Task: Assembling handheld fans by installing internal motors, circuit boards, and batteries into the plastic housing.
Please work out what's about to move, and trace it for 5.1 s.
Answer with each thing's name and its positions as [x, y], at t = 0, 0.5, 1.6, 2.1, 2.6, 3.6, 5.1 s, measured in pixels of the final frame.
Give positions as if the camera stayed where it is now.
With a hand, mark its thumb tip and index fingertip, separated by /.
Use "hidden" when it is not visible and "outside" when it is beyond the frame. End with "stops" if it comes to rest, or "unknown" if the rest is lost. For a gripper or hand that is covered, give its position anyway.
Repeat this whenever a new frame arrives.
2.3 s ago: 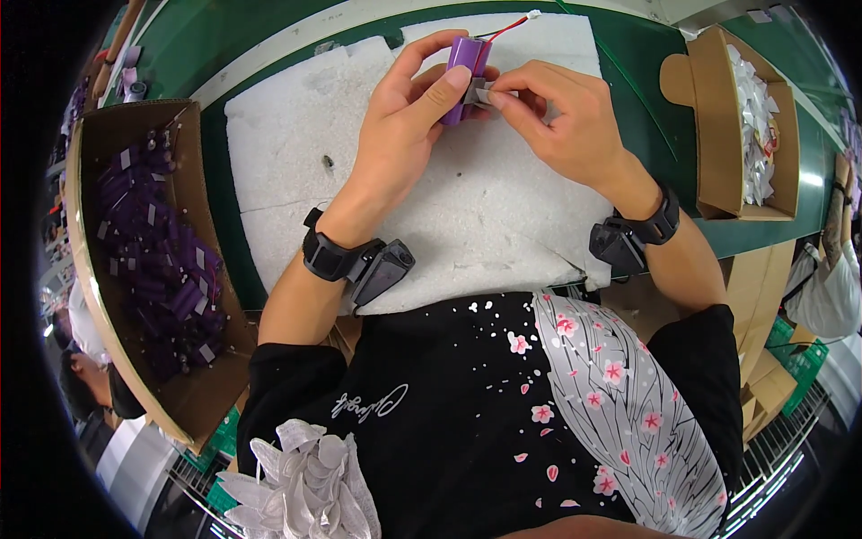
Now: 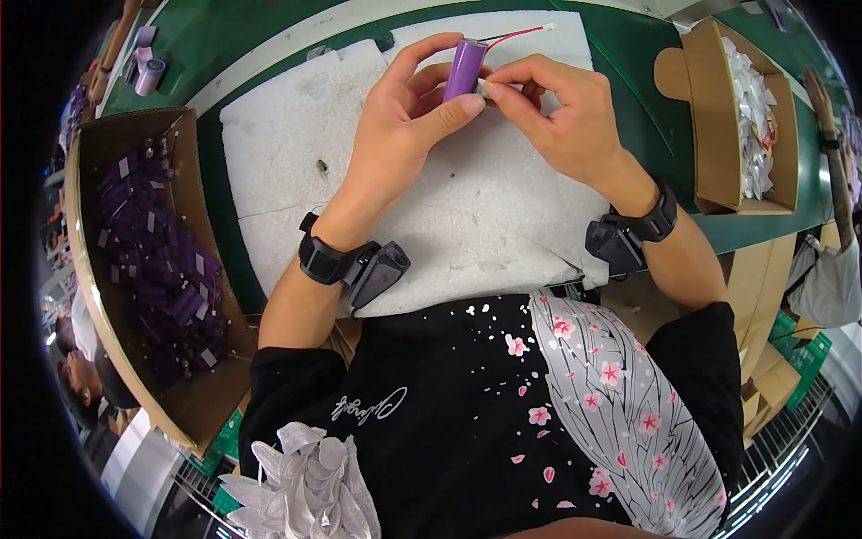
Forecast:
purple battery pack with red lead: hidden [464, 70] [439, 60] [392, 32] [410, 34] [412, 20] [358, 8]
lilac handheld fan with open handle: hidden hidden outside outside outside outside [473, 119]
lilac handheld fan with open handle: hidden hidden hidden hidden hidden outside [686, 64]

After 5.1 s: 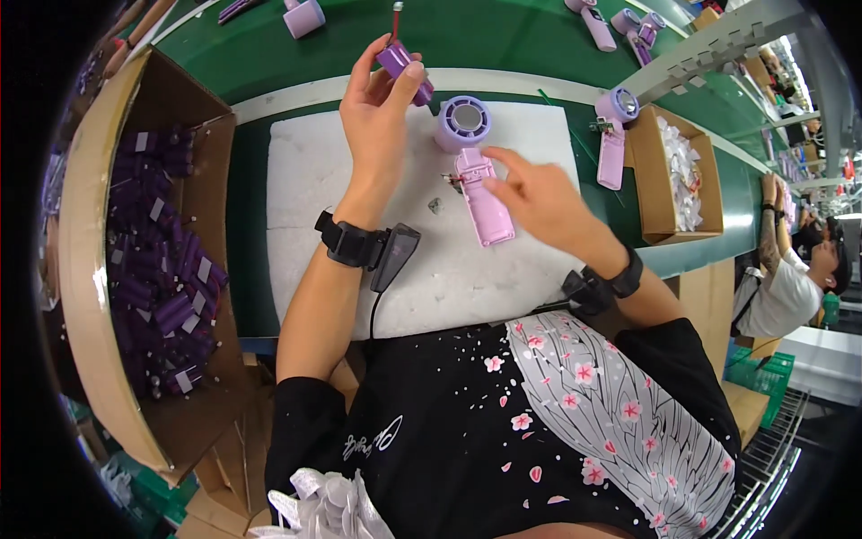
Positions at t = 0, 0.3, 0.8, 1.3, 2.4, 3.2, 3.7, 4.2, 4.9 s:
purple battery pack with red lead: [405, 73] [526, 155] [514, 167] [490, 186] [496, 198] [482, 209] [478, 207] [475, 211] [498, 224]
folded lilac handheld fan: [302, 16] [302, 16] [297, 17] [584, 97] [595, 135] stops
small green circuit board: [453, 181] [445, 187] [432, 197] hidden [432, 180] [430, 187] [436, 191] [440, 193] [446, 192]
left hand: [419, 65]/[391, 39] [524, 168]/[533, 113] [326, 31]/[307, 11] [587, 142]/[589, 109] [440, 194]/[439, 166] [427, 203]/[439, 178] [435, 213]/[441, 186] [428, 216]/[448, 184] [441, 212]/[452, 189]
right hand: [498, 189]/[483, 146] [495, 148]/[506, 98] [493, 164]/[499, 159] [481, 196]/[475, 169] [482, 199]/[490, 181] [458, 196]/[463, 185] [459, 200]/[459, 177] [464, 210]/[457, 173] [476, 228]/[474, 194]

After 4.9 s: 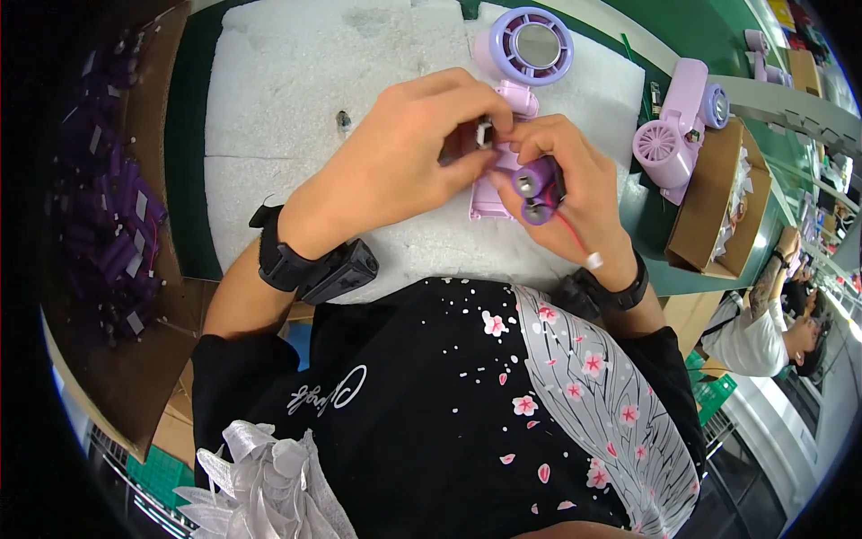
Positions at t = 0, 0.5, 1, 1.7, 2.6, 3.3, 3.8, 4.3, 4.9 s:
purple battery pack with red lead: [537, 190] [581, 157] [545, 191] [570, 170] [559, 174] [560, 173] [562, 168] [556, 167] [562, 155]
small green circuit board: [485, 133] [473, 126] [482, 127] [471, 119] [480, 112] [486, 112] [486, 110] [506, 118] [510, 123]
left hand: [471, 156]/[495, 132] [475, 143]/[493, 118] [494, 160]/[497, 145] [464, 150]/[493, 116] [463, 137]/[483, 101] [462, 137]/[485, 107] [461, 140]/[487, 105] [467, 134]/[496, 103] [472, 134]/[493, 108]
right hand: [506, 181]/[521, 147] [582, 119]/[565, 128] [509, 179]/[516, 175] [518, 157]/[517, 143] [512, 162]/[509, 151] [512, 159]/[510, 148] [515, 151]/[514, 141] [508, 143]/[522, 96] [509, 138]/[523, 101]

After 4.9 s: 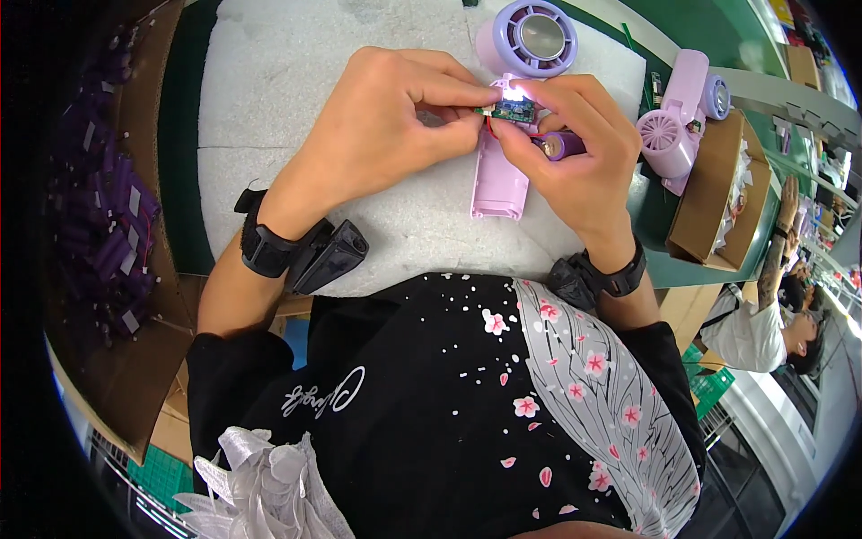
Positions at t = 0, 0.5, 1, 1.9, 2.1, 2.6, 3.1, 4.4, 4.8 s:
left hand: [468, 121]/[489, 96] [473, 130]/[491, 104] [465, 125]/[489, 101] [484, 127]/[506, 83] [482, 129]/[508, 86] [483, 133]/[506, 86] [485, 123]/[508, 82] [471, 130]/[502, 94] [481, 113]/[510, 104]
right hand: [507, 127]/[520, 87] [507, 131]/[518, 92] [508, 130]/[519, 93] [519, 112]/[536, 91] [523, 120]/[539, 104] [518, 124]/[534, 111] [510, 121]/[528, 110] [510, 134]/[519, 118] [519, 124]/[540, 113]

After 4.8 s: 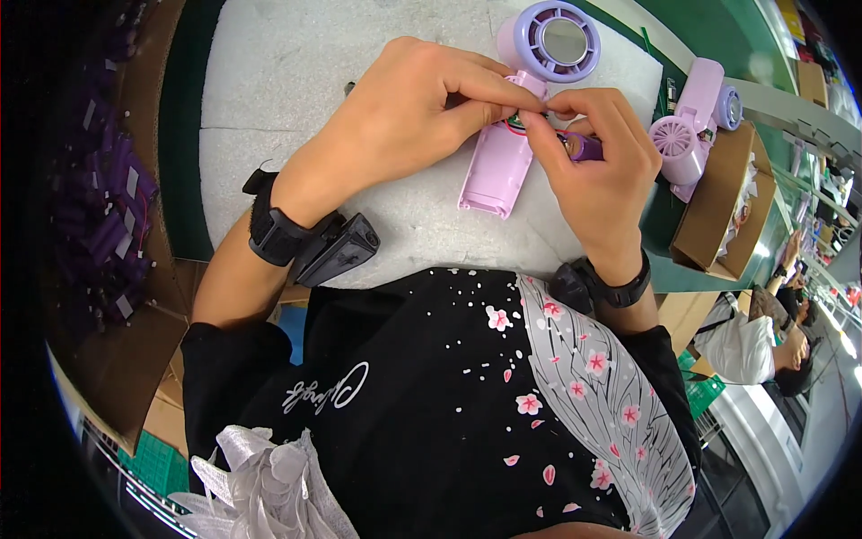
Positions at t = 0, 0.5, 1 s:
purple battery pack with red lead: [582, 147] [561, 174] [566, 161]
lilac handheld fan with open handle: [521, 108] [505, 94] [496, 79]
small green circuit board: [520, 117] [498, 102] [492, 87]
left hand: [493, 105]/[523, 97] [462, 104]/[513, 94] [460, 95]/[507, 72]
right hand: [531, 118]/[553, 108] [549, 214]/[531, 126] [578, 237]/[526, 99]

